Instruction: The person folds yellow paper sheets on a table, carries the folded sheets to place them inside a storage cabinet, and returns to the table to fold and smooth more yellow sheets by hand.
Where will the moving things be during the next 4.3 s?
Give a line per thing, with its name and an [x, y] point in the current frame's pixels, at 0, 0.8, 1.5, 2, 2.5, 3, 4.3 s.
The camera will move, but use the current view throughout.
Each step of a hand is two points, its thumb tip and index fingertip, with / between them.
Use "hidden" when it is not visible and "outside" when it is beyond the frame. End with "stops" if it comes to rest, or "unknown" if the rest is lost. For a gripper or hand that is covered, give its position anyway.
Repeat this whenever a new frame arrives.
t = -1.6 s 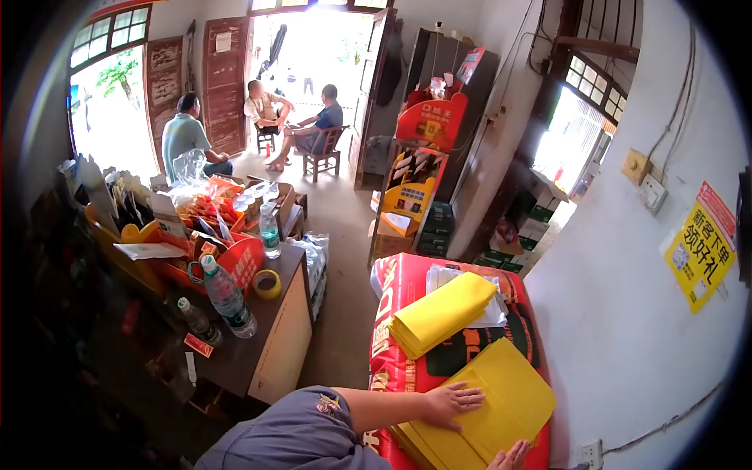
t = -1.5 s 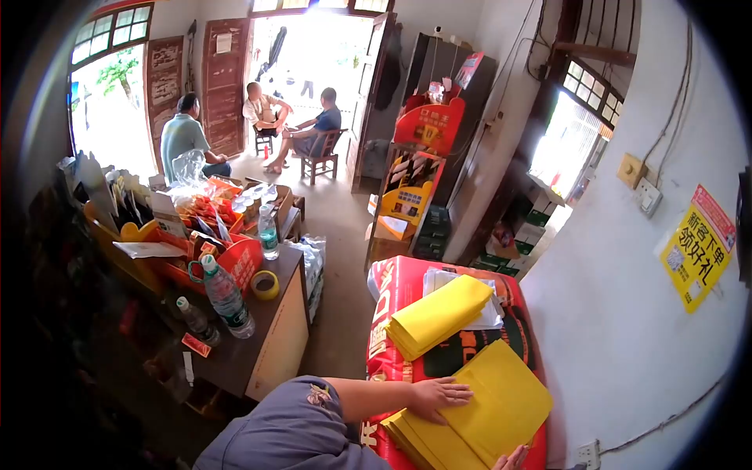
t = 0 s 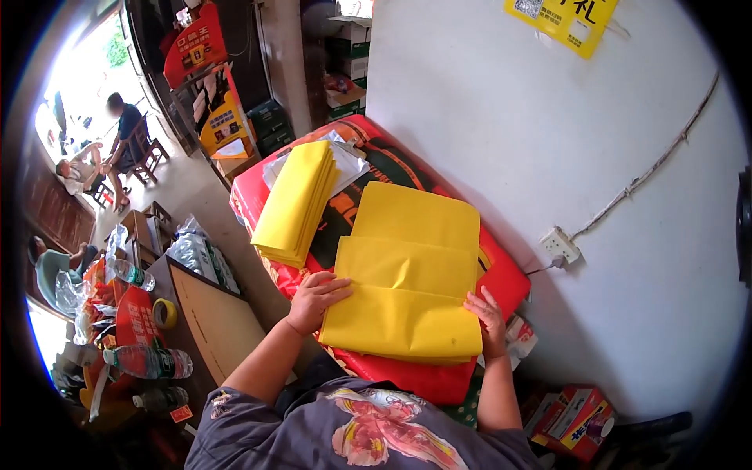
yellow paper sheet: [402, 303] [402, 281] stops
left hand: [342, 306]/[350, 292] [337, 300]/[333, 299] [340, 289]/[331, 266] [413, 288]/[413, 261] [394, 287]/[395, 259] [365, 302]/[361, 267] [374, 282]/[386, 255]
right hand: [469, 315]/[467, 303] [470, 297]/[472, 298] [463, 296]/[470, 297] [463, 295]/[470, 297] [395, 279]/[406, 253] [442, 274]/[461, 254] [423, 302]/[424, 299]

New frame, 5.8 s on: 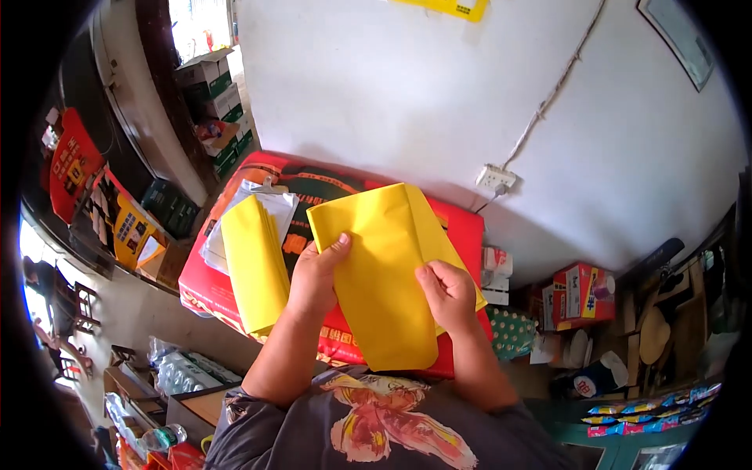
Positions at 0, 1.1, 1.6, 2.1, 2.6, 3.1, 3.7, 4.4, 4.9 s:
yellow paper sheet: [376, 273] [273, 273] [255, 261] [260, 260] hidden hidden hidden hidden hidden
bundle of folded yellow paper: [255, 266] [255, 266] [255, 266] [255, 266] [256, 264] [252, 272] [316, 384] outside hidden
left hand: [344, 233]/[353, 226] [246, 265]/[253, 256] [245, 248]/[227, 236] [278, 253]/[264, 231] [244, 265]/[227, 262] [239, 277]/[250, 279] [332, 426]/[310, 378] outside unknown
right hand: [418, 270]/[422, 281] [336, 324]/[332, 320] [283, 297]/[283, 302] [283, 304]/[295, 299] [265, 279]/[284, 269] [265, 277]/[270, 278] [371, 381]/[343, 343] outside unknown

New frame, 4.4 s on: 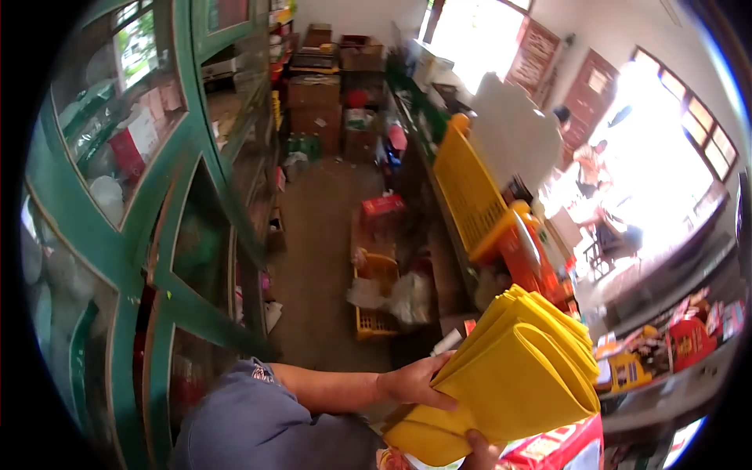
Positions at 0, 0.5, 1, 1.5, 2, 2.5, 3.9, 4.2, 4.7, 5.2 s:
bundle of folded yellow paper: [503, 378] [378, 209] [306, 164] [313, 111] [317, 87] [307, 82] [294, 91] stops
left hand: [456, 410]/[478, 364] [346, 224]/[357, 211] [296, 163]/[298, 163] [305, 106]/[308, 111] [312, 82]/[313, 88] [302, 74]/[303, 80] unknown
right hand: [474, 427]/[490, 409] [376, 241]/[387, 225] [320, 169]/[315, 171] [322, 109]/[318, 118] [325, 84]/[320, 90] [315, 81]/[309, 87] [299, 83]/[296, 91] [297, 79]/[294, 87] stops

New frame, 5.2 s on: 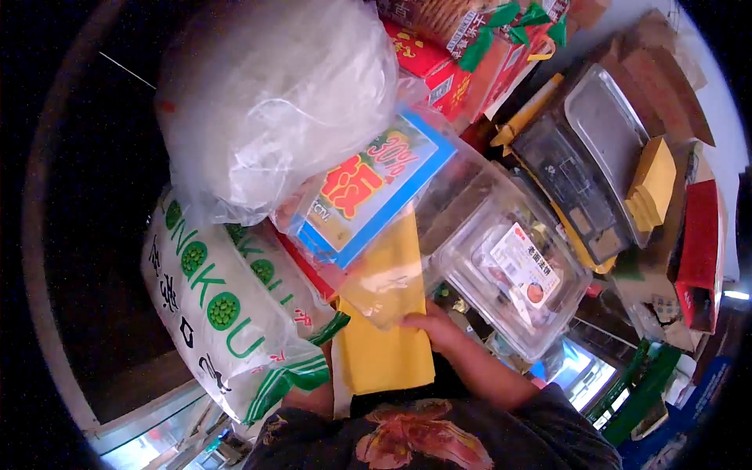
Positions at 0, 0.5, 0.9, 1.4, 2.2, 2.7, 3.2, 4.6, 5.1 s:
bundle of folded yellow paper: [385, 305] [401, 303] [400, 301] [403, 304] [399, 320] [386, 309] [342, 282] [331, 314] [317, 348]
right hand: [400, 319]/[393, 295] [419, 302]/[403, 294] [412, 289]/[400, 272] [409, 274]/[402, 267] [395, 262]/[385, 258] [354, 231]/[347, 227] [332, 207]/[327, 203] [341, 281]/[334, 258] [303, 345]/[307, 296]

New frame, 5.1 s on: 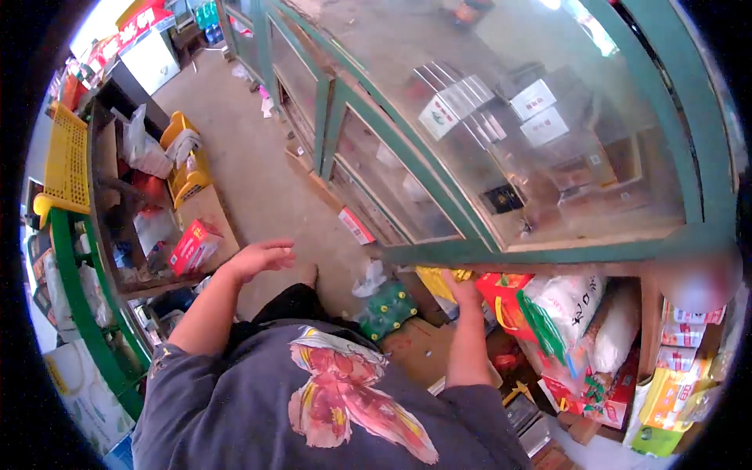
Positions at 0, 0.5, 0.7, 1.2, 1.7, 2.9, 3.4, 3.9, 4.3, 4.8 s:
bundle of folded yellow paper: [442, 282] [440, 284] [440, 284] [427, 280] hidden hidden hidden hidden hidden hidden
left hand: [287, 251]/[293, 245] [254, 272]/[261, 266] [225, 277]/[228, 270] [190, 263]/[193, 261] [132, 162]/[135, 162] [113, 39]/[111, 45] [114, 24]/[112, 29] [106, 28]/[104, 32] [99, 31]/[97, 32] [108, 16]/[109, 21]
right hand: [443, 268]/[463, 268] [438, 278]/[462, 271] [442, 289]/[472, 275] [335, 281]/[338, 272] [266, 143]/[271, 139] [169, 13]/[171, 16] [163, 0]/[164, 3] outside [131, 8]/[134, 13] [125, 14]/[129, 18]

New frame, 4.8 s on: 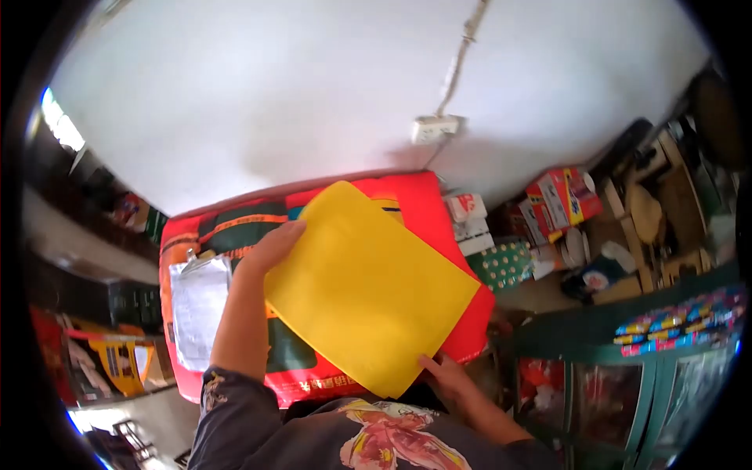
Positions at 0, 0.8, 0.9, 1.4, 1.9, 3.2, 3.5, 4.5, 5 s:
stack of flat yellow paper: [367, 288] [371, 292] [372, 292] [366, 293] [364, 288] [358, 268] [353, 276] [343, 287] [343, 287]
left hand: [300, 223]/[298, 226] [292, 243]/[289, 233] [293, 243]/[290, 232] [294, 243]/[289, 227] [296, 325]/[312, 332] [297, 251]/[308, 260] [303, 310]/[297, 300] [325, 368]/[323, 360] [327, 367]/[325, 362]
right hand: [420, 355]/[418, 345] [448, 343]/[448, 337] [450, 340]/[449, 333] [462, 332]/[461, 322] [486, 252]/[462, 260] [443, 314]/[432, 308] [445, 318]/[435, 309] [369, 369]/[368, 357] [369, 368]/[370, 356]

